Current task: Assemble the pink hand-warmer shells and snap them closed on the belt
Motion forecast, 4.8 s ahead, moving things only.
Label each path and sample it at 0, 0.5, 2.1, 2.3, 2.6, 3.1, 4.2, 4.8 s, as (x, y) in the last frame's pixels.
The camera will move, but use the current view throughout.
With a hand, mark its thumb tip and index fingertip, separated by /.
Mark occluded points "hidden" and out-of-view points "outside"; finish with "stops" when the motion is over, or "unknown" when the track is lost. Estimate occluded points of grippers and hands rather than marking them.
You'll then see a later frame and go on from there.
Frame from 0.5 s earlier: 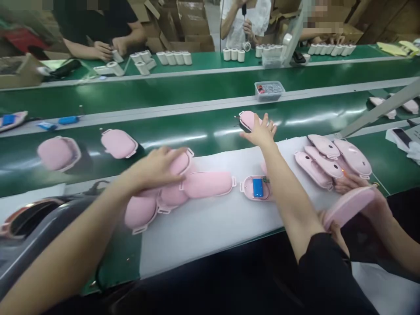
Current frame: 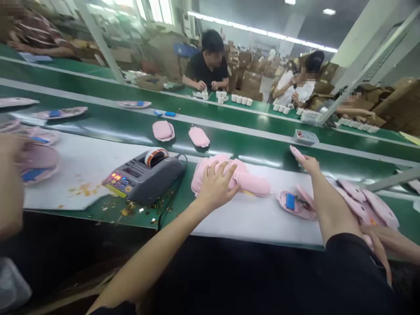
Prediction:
pink hand-warmer top cover: (297, 155) (234, 223) hidden hidden (222, 191) stops
pink hand-warmer base with circuit board and battery: hidden (231, 238) (219, 221) stops
left hand: (237, 183)/(234, 167) (228, 230)/(233, 198) unknown
right hand: (289, 154)/(293, 152) (247, 246)/(247, 220) unknown

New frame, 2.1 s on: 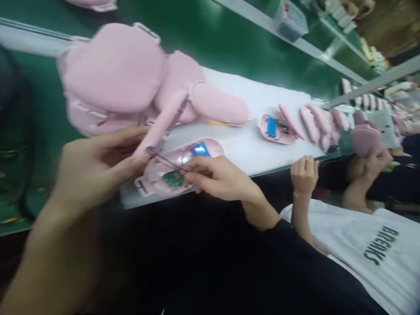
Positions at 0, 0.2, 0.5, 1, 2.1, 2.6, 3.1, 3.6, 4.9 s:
pink hand-warmer top cover: hidden hidden (166, 118) (162, 120) (158, 118) (158, 119) (160, 123) (161, 126) (142, 127)

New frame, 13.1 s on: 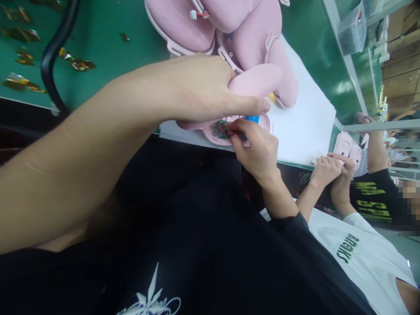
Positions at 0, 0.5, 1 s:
left hand: (266, 107)/(228, 120) (265, 108)/(224, 122) (264, 110)/(220, 118)
right hand: (238, 130)/(227, 126) (236, 130)/(225, 126) (226, 152)/(213, 135)

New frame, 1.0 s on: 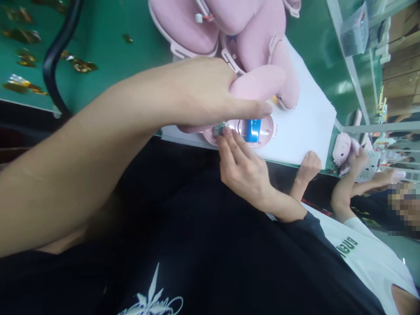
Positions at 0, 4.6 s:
right hand: (227, 154)/(214, 137) (241, 136)/(238, 128)

